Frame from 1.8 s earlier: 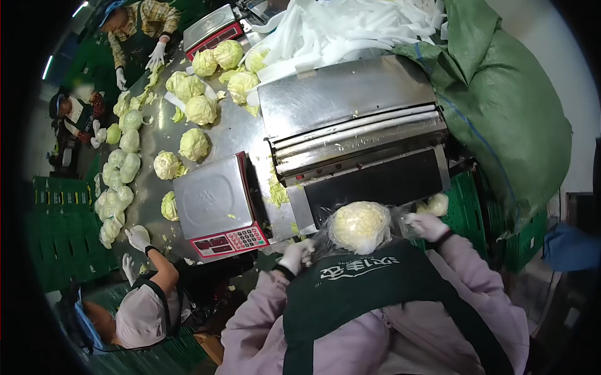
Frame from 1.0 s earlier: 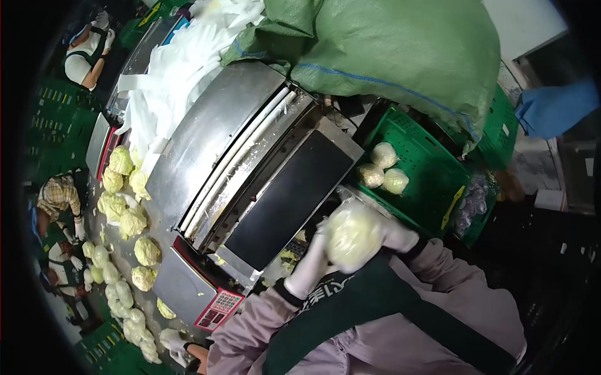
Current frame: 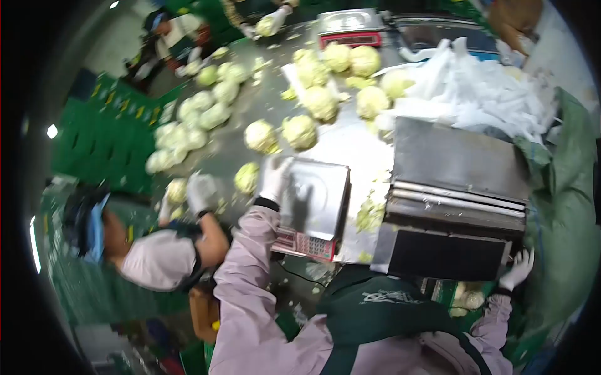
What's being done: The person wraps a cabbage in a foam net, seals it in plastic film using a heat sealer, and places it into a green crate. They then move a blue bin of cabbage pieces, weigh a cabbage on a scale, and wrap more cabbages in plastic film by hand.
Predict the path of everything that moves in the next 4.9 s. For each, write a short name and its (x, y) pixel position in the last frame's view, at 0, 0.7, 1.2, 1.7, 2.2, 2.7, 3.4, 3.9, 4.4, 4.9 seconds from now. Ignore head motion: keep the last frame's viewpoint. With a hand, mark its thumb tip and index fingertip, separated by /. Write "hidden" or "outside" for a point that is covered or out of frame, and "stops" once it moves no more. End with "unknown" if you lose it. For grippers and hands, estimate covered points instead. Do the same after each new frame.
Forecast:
pale yellow-green cabbage: (300, 131) (287, 125) (285, 198) (277, 204) (277, 204) (277, 204) (299, 202) (299, 189) stops
green cabbage: (247, 177) (247, 177) (247, 177) (247, 177) (247, 177) (247, 177) (247, 177) (247, 176) (254, 195) (264, 202)
white foam net sleeve: hidden (460, 123) (483, 232) (413, 246) (342, 239) (301, 216) (304, 208) (298, 192) stops
white foam net sleeve: hidden hidden hidden hidden hidden hidden hidden (368, 123) (398, 131) (341, 253)
left hand: (293, 159)/(282, 153) (290, 125)/(283, 114) (300, 211)/(272, 182) (346, 239)/(345, 221) (302, 241)/(310, 231) (273, 215)/(279, 207) (283, 188)/(283, 181) (247, 175)/(228, 173) (254, 201)/(237, 190) (276, 221)/(256, 201)
right hand: (524, 256)/(527, 249) (470, 117)/(474, 109) (471, 180)/(460, 167) (357, 223)/(353, 214) (334, 213)/(328, 212) (296, 193)/(301, 194) (303, 191)/(306, 187) (372, 117)/(374, 107) (350, 103)/(345, 86) (314, 201)/(310, 202)

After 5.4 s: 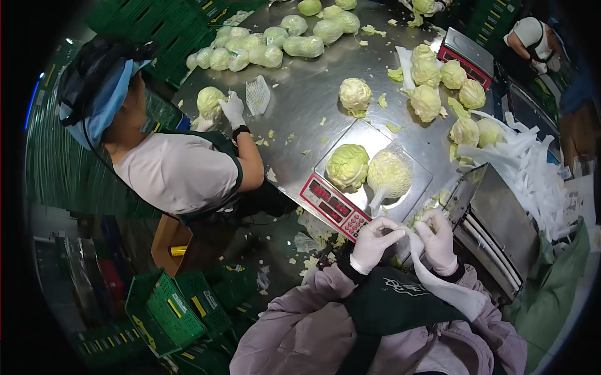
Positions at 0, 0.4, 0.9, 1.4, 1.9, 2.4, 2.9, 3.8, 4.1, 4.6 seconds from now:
pale yellow-green cabbage: (389, 173) (389, 173) (389, 173) (389, 173) (389, 173) (389, 173) (387, 165) (509, 238) (511, 237) (517, 238)
green cabbage: (347, 166) (347, 166) (347, 166) (347, 166) (329, 199) (403, 249) (506, 239) (531, 210) stops
white foam net sleeve: (388, 177) (388, 177) (388, 177) (388, 177) (388, 177) (388, 177) (389, 164) (508, 241) (510, 240) (516, 240)
white foam net sleeve: (434, 279) (426, 285) (445, 279) (378, 192) (323, 223) (396, 247) (505, 240) (529, 210) stops
left hand: (401, 233)/(400, 228) (402, 240)/(403, 229) (397, 226)/(398, 229) (351, 201)/(349, 200) (324, 205)/(337, 201) (378, 220)/(388, 224) (403, 170)/(394, 147) (537, 208)/(534, 195) (537, 212)/(534, 193) (482, 234)/(493, 243)
right hand: (418, 224)/(421, 223) (409, 231)/(413, 222) (417, 223)/(412, 229) (395, 177)/(395, 162) (337, 197)/(351, 189) (438, 221)/(410, 216) (530, 243)/(518, 226) (538, 232)/(542, 222) (535, 230)/(540, 220) (519, 282)/(517, 276)

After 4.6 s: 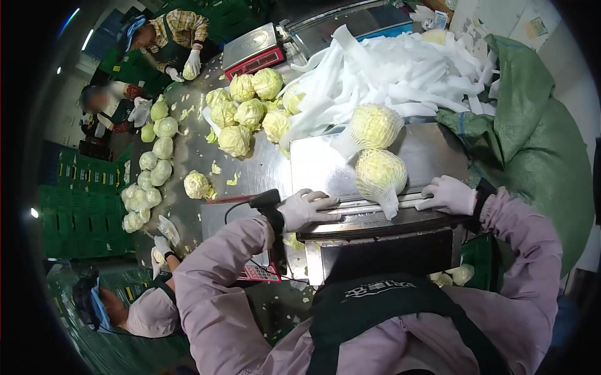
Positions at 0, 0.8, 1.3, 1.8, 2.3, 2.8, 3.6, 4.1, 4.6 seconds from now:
pale yellow-green cabbage: (380, 174) (380, 174) (375, 174) (406, 272) (352, 273) (343, 272) (398, 249) (400, 359) (406, 324)
green cabbage: (375, 127) (375, 127) (371, 130) (411, 237) (364, 310) (349, 310) (399, 298) (341, 350) (365, 314)
white foam net sleeve: (381, 178) (381, 178) (377, 175) (407, 272) (352, 274) (344, 273) (398, 249) (400, 358) (406, 324)
white foam net sleeve: (370, 129) (370, 129) (368, 132) (408, 239) (367, 310) (349, 311) (398, 298) (340, 352) (364, 315)
clear plastic film sheet: (376, 203) (356, 129) (367, 163) (385, 268) (361, 299) (344, 297) (394, 279) (377, 367) (380, 322)
left hand: (317, 218)/(338, 214) (302, 111)/(306, 95) (367, 186)/(359, 150) (364, 280)/(385, 284) (306, 296)/(325, 306) (280, 281)/(288, 289) (383, 272)/(398, 275) (388, 325)/(406, 321) (363, 319)/(371, 318)
right hand: (437, 208)/(424, 206) (418, 90)/(405, 69) (377, 160)/(375, 128) (424, 250)/(408, 237) (414, 292)/(399, 299) (437, 281)/(430, 291) (435, 304)/(432, 302) outside (384, 289)/(385, 293)

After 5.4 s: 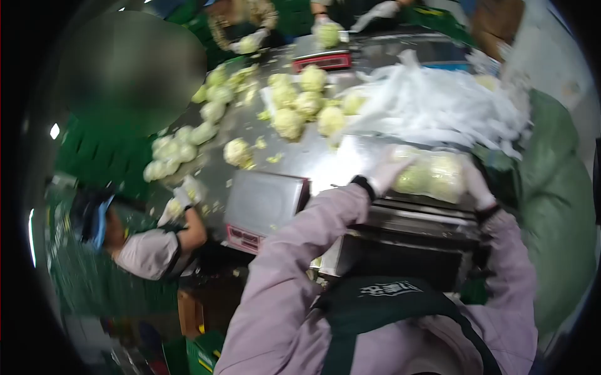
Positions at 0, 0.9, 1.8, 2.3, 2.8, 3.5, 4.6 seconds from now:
pale yellow-green cabbage: (445, 176) (433, 175) (415, 269) (408, 291) (388, 205) (425, 81) (434, 342)
green cabbage: (408, 171) (397, 169) (377, 263) (412, 248) (372, 164) (438, 62) (448, 340)
white foam net sleeve: (445, 176) (433, 175) (415, 269) (408, 291) (388, 205) (425, 81) (434, 342)
white foam net sleeve: (408, 171) (397, 169) (377, 263) (412, 248) (372, 164) (438, 62) (448, 340)
clear plastic film sheet: (427, 173) (414, 172) (396, 266) (411, 262) (382, 189) (430, 74) (439, 341)
left hand: (413, 164)/(400, 151) (363, 181)/(366, 178) (375, 256)/(372, 248) (359, 273)/(374, 223) (354, 232)/(357, 211) (265, 283)/(271, 278) (358, 314)/(364, 310)
right hand: (460, 163)/(450, 160) (487, 217)/(487, 219) (428, 259)/(419, 258) (404, 279)/(400, 251) (414, 190)/(391, 177) (441, 66)/(434, 78) (447, 341)/(441, 337)

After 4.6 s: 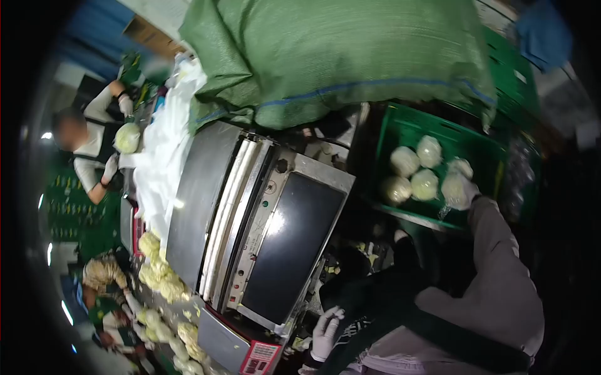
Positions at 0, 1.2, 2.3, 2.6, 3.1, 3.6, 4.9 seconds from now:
left hand: (337, 320)/(337, 310) (384, 347)/(380, 342) unknown
right hand: (459, 173)/(452, 181) (310, 100)/(298, 102) outside outside outside outside outside

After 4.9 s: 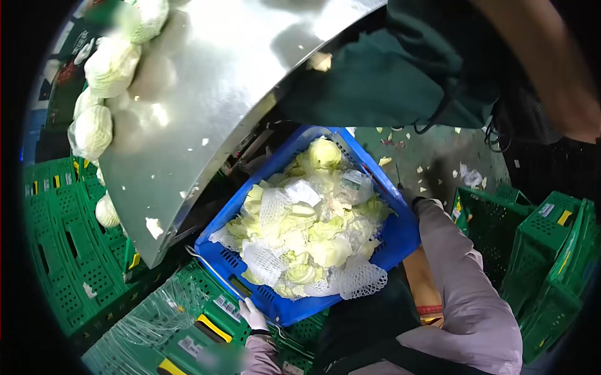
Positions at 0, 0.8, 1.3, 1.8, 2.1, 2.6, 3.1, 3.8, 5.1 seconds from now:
curved knife: (400, 180) hidden hidden hidden hidden hidden hidden (288, 328) (127, 132)
blue bin of cabbage scraps: (305, 225) (309, 217) (314, 215) (314, 215) (313, 211) (344, 188) (317, 198) (230, 220) (230, 220)
film-wrapped whitish cabbage: (92, 131) (92, 131) (92, 131) (92, 131) (92, 131) (92, 131) (92, 131) (92, 137) (110, 177)
left hand: (246, 298)/(241, 297) (254, 303)/(237, 298) (260, 291)/(241, 291) (245, 287)/(226, 295) (252, 284)/(231, 289) (290, 254)/(256, 257) (284, 283)/(282, 269) (89, 137)/(79, 136) (74, 188)/(67, 158)
right hand: (389, 196)/(388, 196) (379, 181)/(373, 188) (385, 182)/(378, 188) (376, 178)/(373, 183) (379, 170)/(377, 174) (448, 172)/(448, 176) (475, 236)/(478, 240) (286, 360)/(291, 356) (125, 155)/(136, 146)

